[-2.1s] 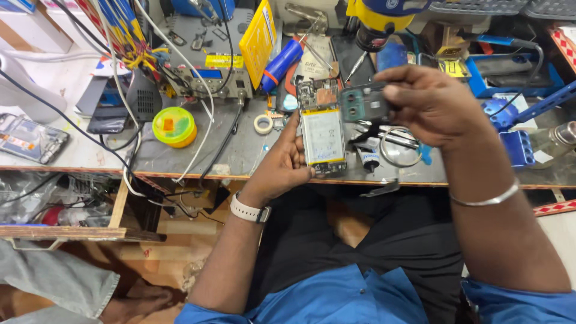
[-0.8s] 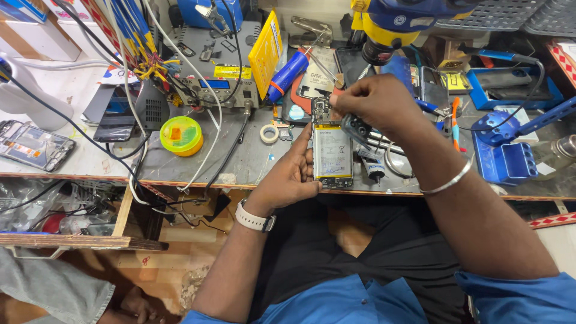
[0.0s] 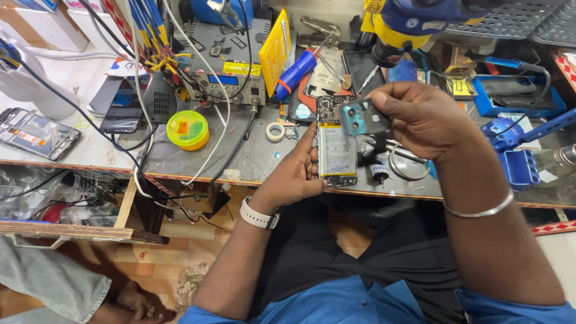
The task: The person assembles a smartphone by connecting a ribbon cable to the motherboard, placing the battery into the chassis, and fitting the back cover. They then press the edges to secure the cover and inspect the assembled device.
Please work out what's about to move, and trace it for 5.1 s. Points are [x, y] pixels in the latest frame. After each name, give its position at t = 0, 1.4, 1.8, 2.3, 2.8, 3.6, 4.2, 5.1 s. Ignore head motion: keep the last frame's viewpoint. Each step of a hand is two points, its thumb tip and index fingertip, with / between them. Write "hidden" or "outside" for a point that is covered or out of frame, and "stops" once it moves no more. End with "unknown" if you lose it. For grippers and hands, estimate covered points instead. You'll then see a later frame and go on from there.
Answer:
open smartphone with exposed battery: [337, 142] [328, 164] [325, 168] [323, 175] [323, 170] [322, 170] [323, 170] [316, 163]
dark phone back frame with teal camera cover: [369, 135] [328, 161] [325, 164] [324, 171] [323, 166] [322, 167] [324, 167] [315, 159]
left hand: [321, 185]/[318, 119] [311, 121]/[327, 132] [312, 123]/[323, 137] [315, 128]/[321, 146] [312, 127]/[321, 138] [307, 126]/[322, 134] [306, 128]/[318, 137] [292, 122]/[308, 129]
right hand: [381, 92]/[371, 100] [338, 115]/[340, 124] [336, 120]/[337, 128] [326, 125]/[327, 137] [346, 124]/[346, 139] [357, 140]/[341, 151] [344, 180]/[340, 180] [344, 186]/[327, 185]

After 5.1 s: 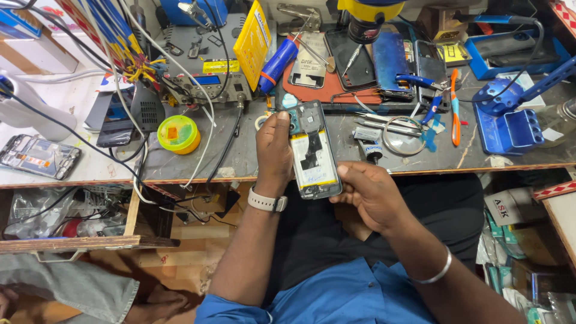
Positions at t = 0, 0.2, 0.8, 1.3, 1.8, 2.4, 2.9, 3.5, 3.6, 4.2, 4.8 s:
open smartphone with exposed battery: [312, 150] [310, 147] [322, 119] [320, 116] [322, 113] [322, 118] [332, 128] [337, 136] [339, 139] [330, 145] [325, 146]
dark phone back frame with teal camera cover: [311, 147] [309, 143] [321, 115] [319, 113] [321, 109] [321, 114] [332, 125] [337, 133] [339, 135] [331, 142] [325, 143]
left hand: [283, 113]/[300, 118] [281, 111]/[297, 112] [329, 165]/[319, 109] [324, 154]/[313, 105] [319, 143]/[313, 105] [325, 166]/[314, 103] [326, 176]/[323, 108] [325, 184]/[332, 118] [328, 164]/[333, 126] [318, 105]/[325, 115] [308, 107]/[316, 119]
right hand: [343, 170]/[327, 171] [341, 173]/[328, 171] [353, 147]/[340, 144] [348, 153]/[339, 137] [341, 155]/[345, 128] [351, 138]/[345, 142] [354, 98]/[358, 88] [349, 95]/[344, 92] [349, 97]/[345, 95] [343, 98]/[338, 105] [352, 98]/[344, 114]

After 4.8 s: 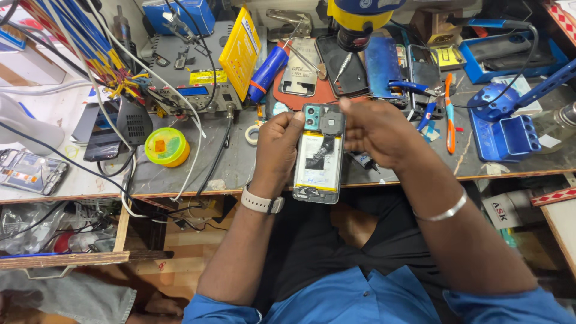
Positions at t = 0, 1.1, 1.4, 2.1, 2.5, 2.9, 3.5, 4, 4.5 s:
open smartphone with exposed battery: [320, 154] [297, 155] [294, 165] [302, 179] [302, 175] [300, 174] [304, 174] [305, 174] [303, 168]
dark phone back frame with teal camera cover: [320, 150] [297, 151] [294, 161] [303, 176] [303, 172] [300, 171] [304, 171] [305, 171] [303, 164]
left hand: [301, 114]/[309, 126] [272, 119]/[287, 122] [270, 124]/[289, 123] [282, 136]/[298, 138] [285, 133]/[303, 133] [280, 132]/[297, 132] [293, 132]/[303, 147] [288, 135]/[304, 136] [281, 125]/[299, 120]
right hand: [345, 105]/[338, 121] [320, 176]/[311, 170] [308, 191]/[302, 185] [320, 164]/[324, 176] [326, 151]/[335, 173] [313, 175]/[327, 192] [305, 191]/[320, 207] [314, 174]/[328, 192] [313, 182]/[332, 198]

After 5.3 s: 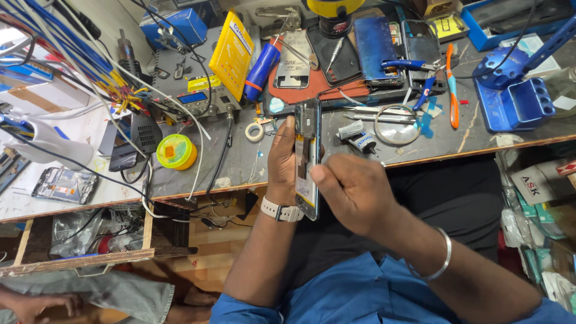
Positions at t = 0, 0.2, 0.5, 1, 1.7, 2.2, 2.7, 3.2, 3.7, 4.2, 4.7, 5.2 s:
open smartphone with exposed battery: [308, 160] [312, 166] [314, 168] [316, 165] [316, 149] [313, 148] [314, 150] [312, 150] [311, 149] [309, 151] stops
dark phone back frame with teal camera cover: [308, 157] [312, 162] [314, 164] [317, 162] [316, 149] [313, 147] [313, 148] [311, 145] [310, 143] [307, 145] [306, 150] [306, 152]
left hand: [288, 119]/[303, 121] [292, 126]/[308, 123] [298, 127]/[312, 133] [304, 124]/[320, 122] [268, 131]/[297, 132] [300, 157]/[293, 146] [302, 157]/[299, 146] [300, 153]/[297, 143] [299, 151]/[298, 139] [301, 152]/[297, 142] [303, 153]/[298, 145] [291, 170]/[295, 159]
right hand: [314, 171]/[334, 187] [316, 169]/[333, 185] [313, 181]/[334, 189] [326, 157]/[335, 172] [335, 145]/[332, 132] [323, 154]/[322, 136] [334, 149]/[329, 138] [335, 145]/[328, 134] [330, 148]/[322, 129] [324, 147]/[320, 138] [317, 153]/[313, 145] [334, 167]/[321, 150]

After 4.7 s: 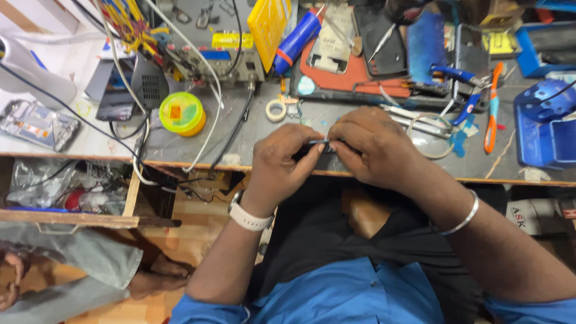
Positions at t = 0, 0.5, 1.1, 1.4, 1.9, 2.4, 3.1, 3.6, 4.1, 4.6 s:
open smartphone with exposed battery: [325, 147] [327, 147] [338, 168] [330, 154] [338, 161] [332, 167] [328, 161] [322, 145] [321, 141] [322, 146]
dark phone back frame with teal camera cover: [325, 143] [329, 147] [339, 164] [330, 151] [338, 158] [333, 163] [328, 157] [321, 141] [321, 138] [322, 142]
left hand: [321, 146]/[319, 137] [308, 163]/[318, 153] [335, 156]/[341, 132] [331, 150]/[325, 133] [339, 163]/[333, 141] [332, 164]/[327, 144] [328, 156]/[322, 137] [323, 137]/[317, 117] [321, 134]/[317, 115] [323, 139]/[318, 120]
right hand: [334, 149]/[333, 139] [353, 168]/[345, 148] [381, 160]/[398, 142] [357, 179]/[361, 172] [361, 176]/[366, 171] [364, 178]/[359, 170] [359, 153]/[350, 152] [348, 148]/[342, 143] [355, 137]/[345, 138] [354, 142]/[346, 141]

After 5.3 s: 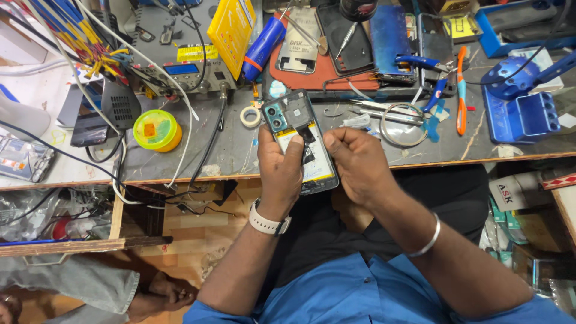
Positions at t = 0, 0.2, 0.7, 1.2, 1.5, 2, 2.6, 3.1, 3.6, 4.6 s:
open smartphone with exposed battery: [301, 143] [301, 144] [297, 141] [303, 150] [301, 146] [304, 142] [304, 142] [312, 134] [313, 125] [303, 113]
dark phone back frame with teal camera cover: [300, 140] [300, 140] [295, 138] [302, 146] [300, 142] [303, 139] [303, 138] [310, 130] [311, 122] [300, 110]
left hand: [299, 137]/[288, 116] [299, 138]/[288, 118] [294, 135]/[282, 111] [299, 144]/[293, 126] [298, 142]/[291, 125] [301, 137]/[292, 113] [303, 135]/[297, 120] [297, 122]/[299, 112] [308, 136]/[296, 111] [299, 136]/[288, 109]
right hand: [329, 136]/[321, 139] [337, 154]/[327, 151] [338, 165]/[327, 160] [335, 133]/[322, 133] [322, 131]/[315, 133] [330, 147]/[327, 130] [327, 150]/[324, 134] [338, 141]/[330, 131] [350, 120]/[334, 120] [358, 131]/[334, 139]

